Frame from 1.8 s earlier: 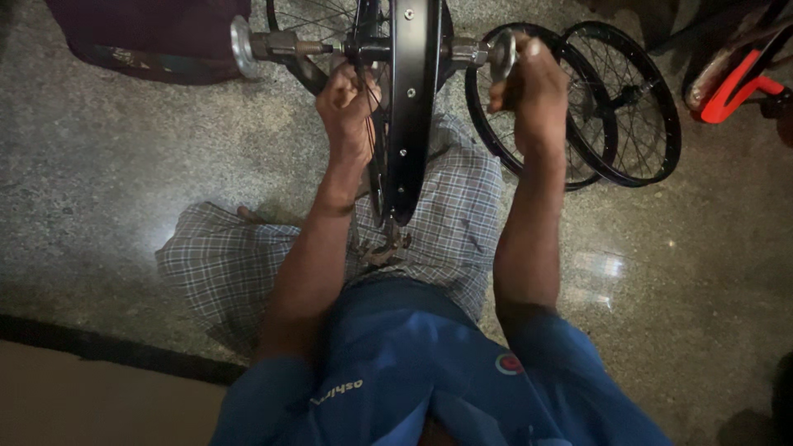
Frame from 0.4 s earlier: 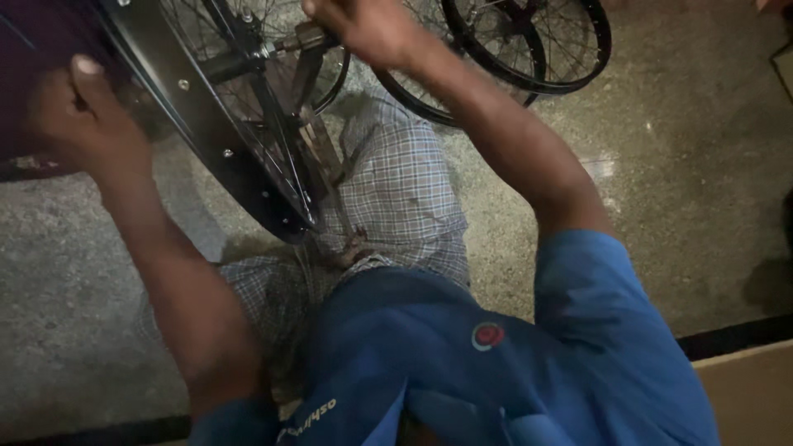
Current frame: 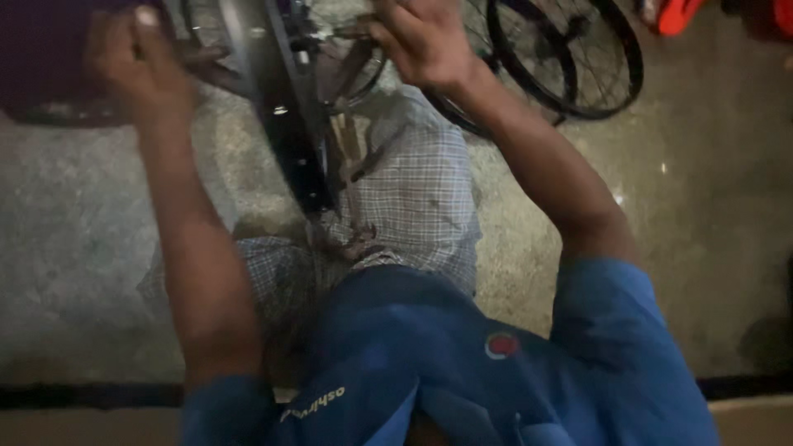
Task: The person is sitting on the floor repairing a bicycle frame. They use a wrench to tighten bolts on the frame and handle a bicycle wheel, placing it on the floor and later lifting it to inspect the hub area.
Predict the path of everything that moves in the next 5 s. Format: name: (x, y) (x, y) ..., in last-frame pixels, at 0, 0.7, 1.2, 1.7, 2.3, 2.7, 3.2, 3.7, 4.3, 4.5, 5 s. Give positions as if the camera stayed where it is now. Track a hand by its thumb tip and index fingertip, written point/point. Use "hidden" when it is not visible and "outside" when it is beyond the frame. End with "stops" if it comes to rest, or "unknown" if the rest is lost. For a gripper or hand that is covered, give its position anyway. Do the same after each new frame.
black spoked bicycle wheel: (283, 81) (283, 81) (283, 81) (268, 103) (298, 125) stops
left hand: (143, 20)/(152, 16) (151, 5)/(150, 17) unknown

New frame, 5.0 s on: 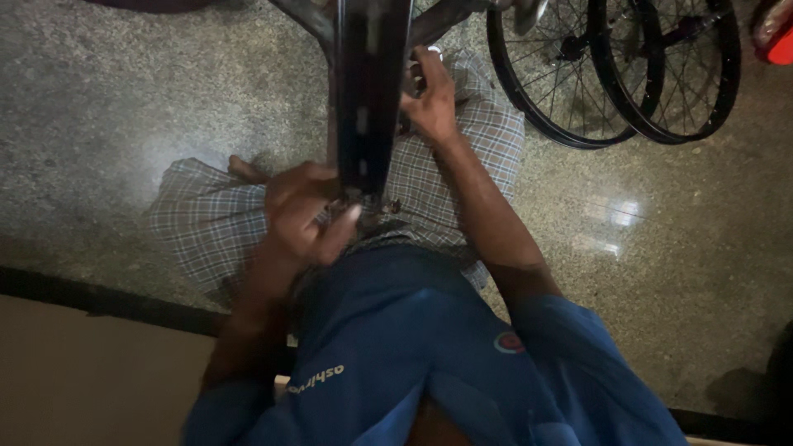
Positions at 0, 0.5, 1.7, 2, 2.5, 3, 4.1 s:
black spoked bicycle wheel: (370, 87) (350, 87) (342, 92) (342, 93) (343, 93) (363, 91) (365, 80)
left hand: (357, 194)/(351, 186) (325, 124)/(324, 112) (359, 101)/(357, 97) (358, 109)/(354, 107) (353, 94)/(353, 88) (337, 160)/(357, 142) (375, 139)/(366, 118)
right hand: (385, 82)/(409, 47) (417, 89)/(424, 60) (378, 105)/(367, 91) (373, 102)/(359, 97) (380, 104)/(369, 96) (368, 196)/(369, 182) (377, 168)/(374, 152)

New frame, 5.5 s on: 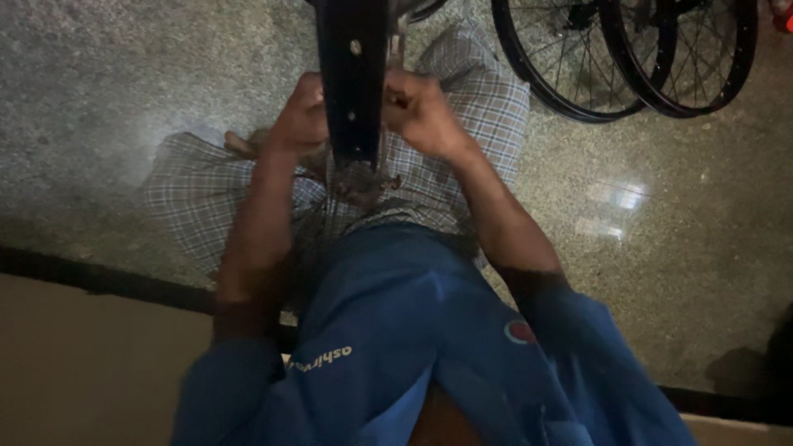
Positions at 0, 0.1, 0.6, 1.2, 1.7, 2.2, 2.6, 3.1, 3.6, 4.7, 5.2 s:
black spoked bicycle wheel: (356, 74) (353, 74) (375, 75) (368, 75) (371, 69) (369, 74) (356, 74) (351, 74) (359, 79) (331, 86) (315, 93)
left hand: (360, 106)/(368, 100) (360, 111)/(368, 101) (373, 104)/(369, 98) (346, 149)/(359, 125) (381, 114)/(376, 96) (366, 101)/(370, 93) (367, 90)/(369, 81) (374, 95)/(355, 51) (360, 79)/(360, 50) (349, 114)/(360, 101) (379, 111)/(365, 106)
right hand: (380, 107)/(369, 93) (380, 105)/(369, 94) (377, 132)/(374, 115) (386, 179)/(376, 168) (387, 159)/(377, 146) (383, 182)/(378, 174) (392, 156)/(390, 144) (386, 116)/(374, 107) (386, 84)/(383, 74) (376, 147)/(377, 129) (373, 153)/(375, 133)

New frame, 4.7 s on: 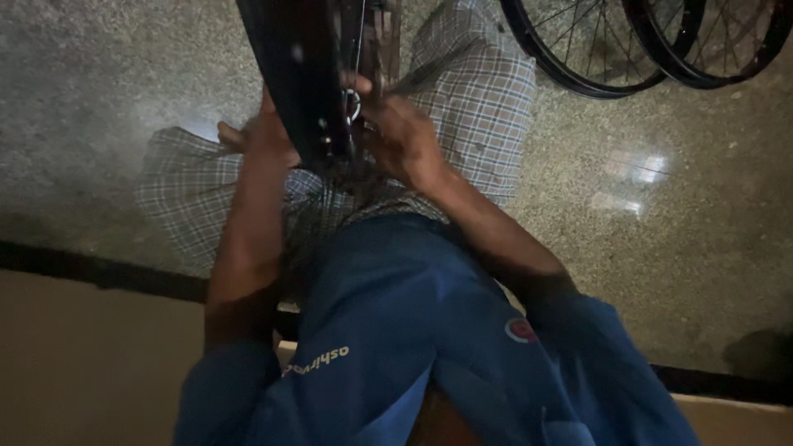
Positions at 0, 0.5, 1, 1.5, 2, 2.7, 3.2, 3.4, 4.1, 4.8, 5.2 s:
black spoked bicycle wheel: (307, 72) (299, 76) (314, 75) (317, 76) (315, 74) (344, 58) (331, 52) (339, 54) (327, 57) stops
silver ring spoke wrench: (352, 105) (344, 111) (357, 125) (361, 122) hidden hidden hidden hidden hidden hidden hidden
left hand: (329, 103)/(342, 86) (369, 93)/(355, 88) (332, 119)/(348, 88) (356, 112)/(353, 90) (373, 97)/(355, 98) (354, 80)/(352, 70) (358, 79)/(357, 61) (364, 86)/(356, 78) (339, 93)/(343, 69) (358, 105)/(351, 81) (368, 82)/(363, 71)
right hand: (368, 133)/(366, 114) (366, 138)/(365, 117) (363, 156)/(367, 136) (365, 133)/(370, 118) (363, 124)/(370, 128) (370, 133)/(367, 121) (382, 100)/(379, 73) (374, 105)/(357, 71) (373, 67)/(363, 46) (376, 115)/(366, 87) (367, 125)/(364, 108)

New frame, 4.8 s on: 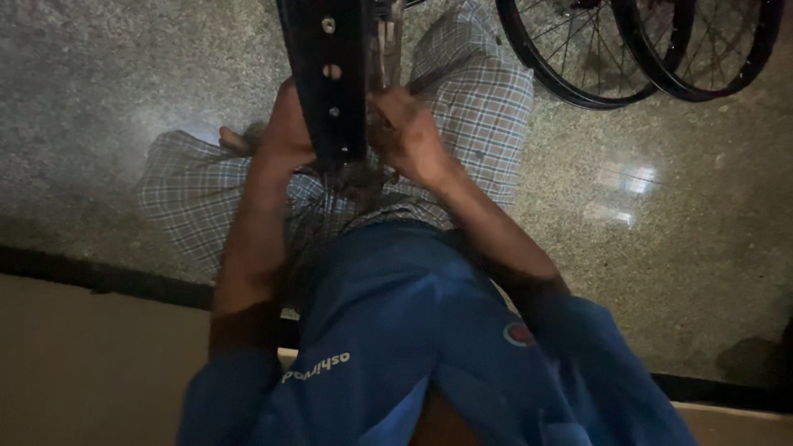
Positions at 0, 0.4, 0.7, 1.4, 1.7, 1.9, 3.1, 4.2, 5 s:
black spoked bicycle wheel: (330, 74) (334, 71) (339, 71) (336, 65) (326, 60) (334, 57) (333, 58) (331, 56) (341, 61)
silver ring spoke wrench: hidden hidden hidden hidden (407, 56) (406, 61) (387, 90) (373, 115) hidden
left hand: (362, 116)/(355, 93) (372, 94)/(367, 83) (329, 141)/(349, 125) (332, 39)/(318, 12) (257, 45)/outside (271, 99)/(312, 83) (313, 2)/(313, 4) outside outside
right hand: (377, 125)/(368, 99) (369, 135)/(366, 118) (370, 166)/(367, 149) (366, 82)/(364, 81) (407, 62)/(395, 36) (411, 77)/(411, 29) (396, 90)/(388, 67) (406, 114)/(417, 116) (354, 193)/(358, 166)

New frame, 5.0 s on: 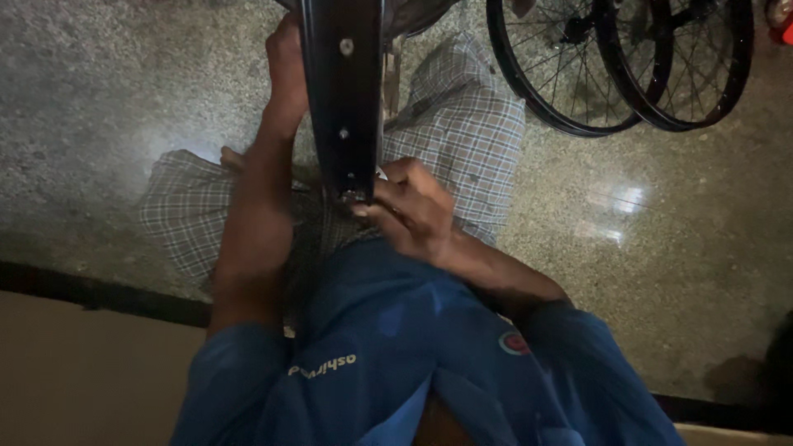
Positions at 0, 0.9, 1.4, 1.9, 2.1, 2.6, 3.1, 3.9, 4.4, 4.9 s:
black spoked bicycle wheel: (344, 87) (348, 88) (358, 90) (373, 96) (390, 91) (411, 85) (358, 60) (318, 26) (331, 14) outside
silver ring spoke wrench: hidden hidden hidden hidden hidden (363, 168) hidden hidden hidden outside
left hand: (329, 29)/(328, 26) (347, 111)/(362, 108) (360, 116)/(366, 107) (375, 108)/(361, 102) (368, 121)/(362, 126) (352, 162)/(349, 168) (334, 192)/(317, 149) (316, 158)/(253, 77) (319, 158)/(285, 72) (323, 148)/(317, 107)
right hand: (358, 209)/(364, 184) (365, 114)/(366, 104) (381, 120)/(365, 106) (375, 140)/(370, 128) (372, 152)/(369, 146) (386, 171)/(387, 155) (352, 153)/(324, 127) (328, 148)/(373, 139) (318, 49)/(318, 13) outside

